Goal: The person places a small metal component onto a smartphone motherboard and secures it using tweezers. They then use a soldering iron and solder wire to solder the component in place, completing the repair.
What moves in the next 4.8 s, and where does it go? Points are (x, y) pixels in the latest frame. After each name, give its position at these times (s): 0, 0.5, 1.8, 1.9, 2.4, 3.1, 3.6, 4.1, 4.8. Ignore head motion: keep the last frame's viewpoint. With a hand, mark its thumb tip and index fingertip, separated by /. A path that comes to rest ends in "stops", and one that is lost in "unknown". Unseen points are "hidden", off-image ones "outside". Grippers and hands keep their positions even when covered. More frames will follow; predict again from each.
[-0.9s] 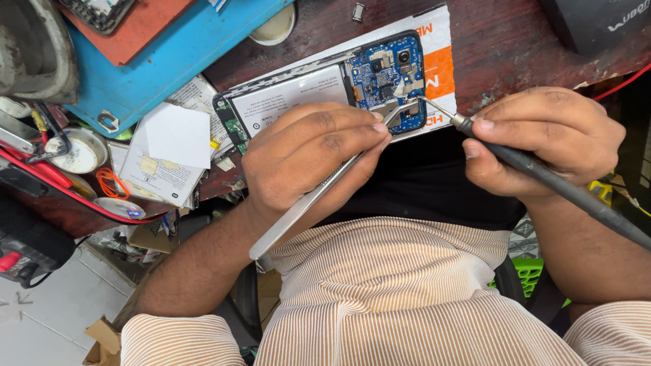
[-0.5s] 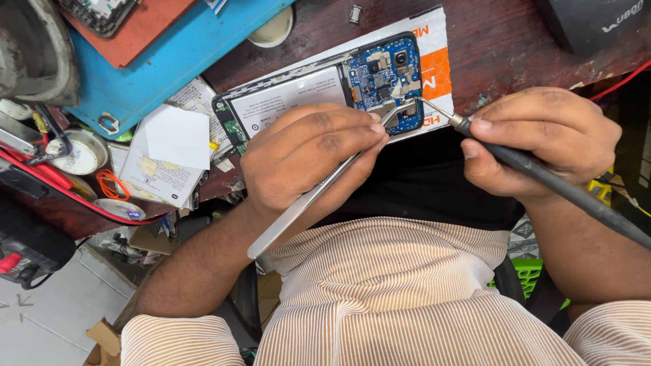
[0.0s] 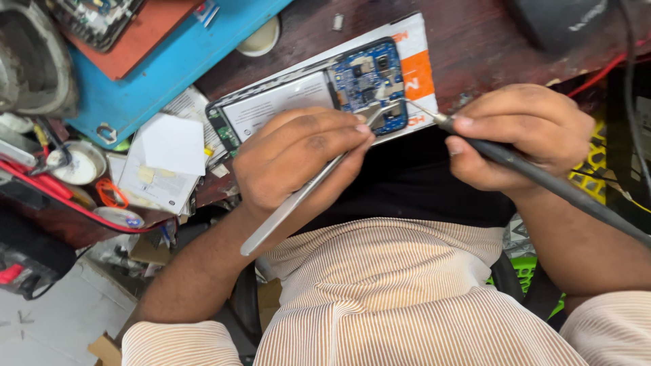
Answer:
curved metal tweezers: (315, 181) (290, 173) (266, 177) (283, 172) (297, 173) (294, 175) stops
black-handled soldering iron: (529, 170) (501, 173) (490, 174) (500, 174) (494, 165) (499, 167) stops
left hand: (365, 143)/(361, 131) (347, 136)/(342, 128) (331, 136)/(325, 130) (339, 142)/(332, 135) (342, 142)/(338, 133) stops
right hand: (448, 131)/(463, 117) (422, 135)/(434, 124) (412, 138)/(423, 125) (418, 130)/(427, 120) (421, 126)/(434, 115) (423, 131)/(437, 118) (426, 132)/(441, 118) (428, 133)/(444, 117) (430, 134)/(447, 119)

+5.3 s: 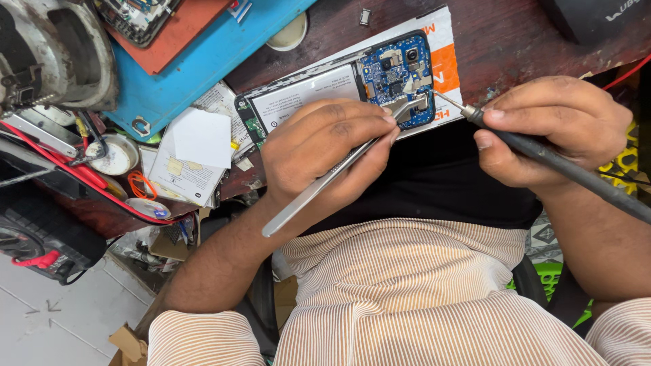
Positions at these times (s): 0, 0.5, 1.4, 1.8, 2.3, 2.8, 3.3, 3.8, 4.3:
black-handled soldering iron: (556, 160) (557, 160) (557, 161) (556, 161) (555, 160) (541, 171) stops
left hand: (392, 136)/(387, 125) (389, 146)/(383, 140) (390, 143)/(384, 139) (387, 142)/(380, 137) (383, 137)/(376, 131) stops
right hand: (478, 133)/(495, 112) (477, 130)/(495, 111) (482, 134)/(498, 112) (478, 132)/(496, 113) (479, 135)/(495, 113) (461, 135)/(479, 118) (456, 133)/(473, 117) stops

